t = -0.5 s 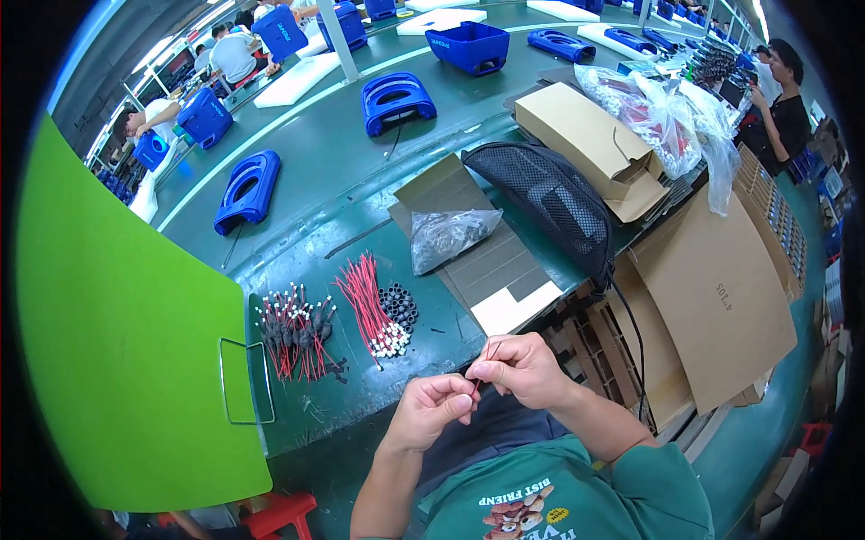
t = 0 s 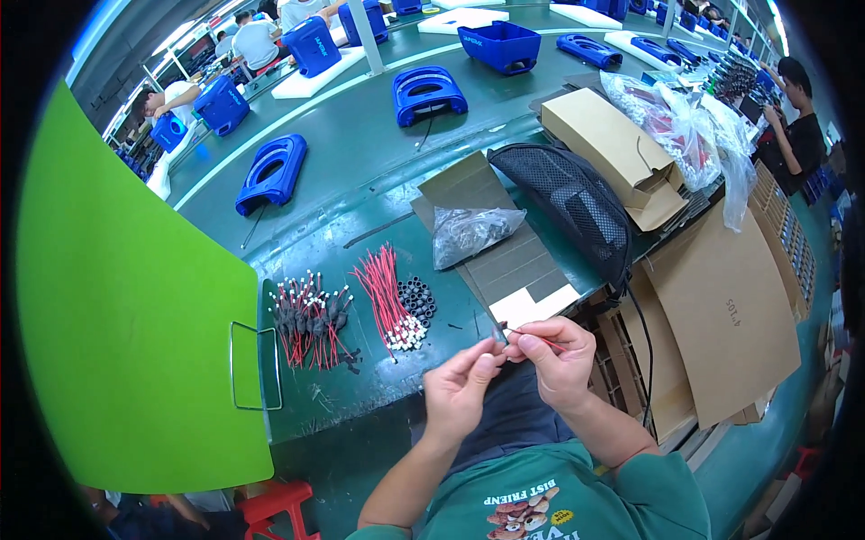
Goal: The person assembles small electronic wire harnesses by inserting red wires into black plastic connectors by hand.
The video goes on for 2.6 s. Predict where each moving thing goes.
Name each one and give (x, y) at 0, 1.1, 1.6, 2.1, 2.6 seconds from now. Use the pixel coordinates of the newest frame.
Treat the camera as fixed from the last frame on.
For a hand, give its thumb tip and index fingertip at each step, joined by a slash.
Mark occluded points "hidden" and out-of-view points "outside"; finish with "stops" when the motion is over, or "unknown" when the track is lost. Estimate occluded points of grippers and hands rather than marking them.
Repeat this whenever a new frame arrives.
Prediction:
red wire harness with white plug: (520, 336) (512, 282) (512, 280) (542, 316) (542, 345)
dark gray foam strip: (546, 285) (541, 283) (602, 256) (562, 366) (545, 370)
left hand: (487, 357)/(490, 340) (515, 299)/(520, 303) (516, 299)/(521, 303) (529, 328)/(535, 319) (516, 371)/(535, 350)
right hand: (525, 339)/(523, 327) (541, 299)/(548, 294) (628, 251)/(621, 258) (549, 344)/(545, 405) (529, 354)/(535, 428)

